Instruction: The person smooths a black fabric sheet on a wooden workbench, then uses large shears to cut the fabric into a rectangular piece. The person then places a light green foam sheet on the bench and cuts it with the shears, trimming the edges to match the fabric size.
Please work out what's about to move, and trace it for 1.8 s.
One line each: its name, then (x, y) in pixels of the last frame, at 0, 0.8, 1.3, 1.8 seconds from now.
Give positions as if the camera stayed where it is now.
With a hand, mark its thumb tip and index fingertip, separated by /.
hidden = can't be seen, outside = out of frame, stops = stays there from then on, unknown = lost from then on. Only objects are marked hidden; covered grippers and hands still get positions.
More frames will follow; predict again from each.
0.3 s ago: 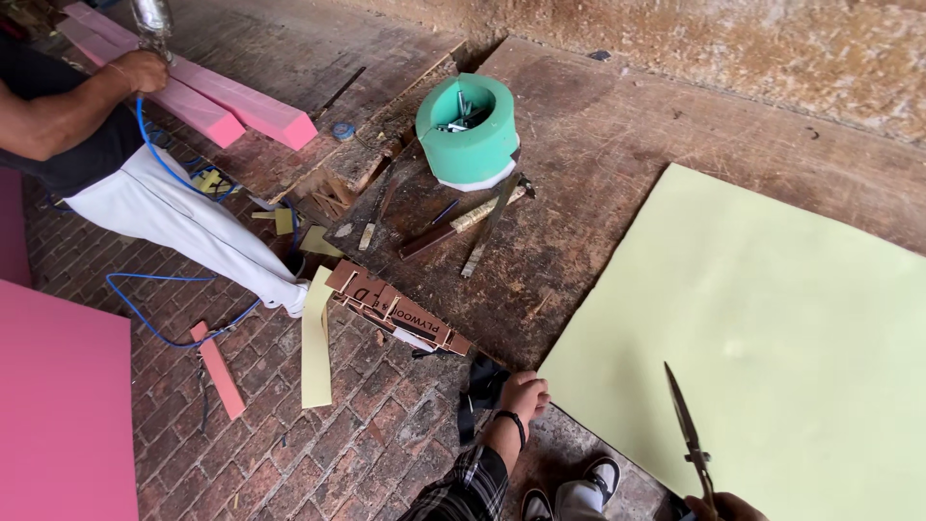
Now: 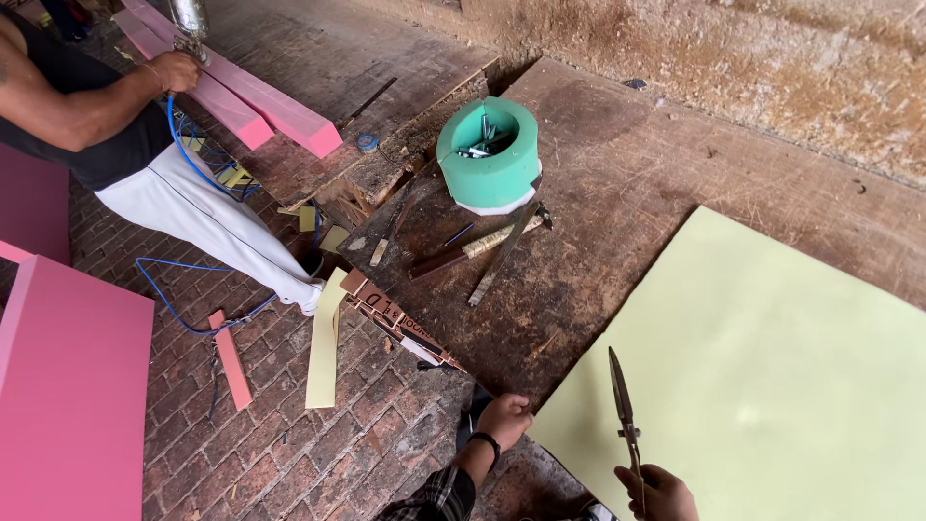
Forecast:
large metal shears with brass handles: (627, 423) (544, 286) (523, 274) (523, 274)
left hand: (531, 414)/(523, 399) (470, 304)/(475, 301) (473, 296)/(479, 287) (406, 257)/(395, 249)
right hand: (621, 468)/(629, 481) (520, 311)/(529, 317) (516, 351)/(521, 349) (495, 381)/(496, 380)

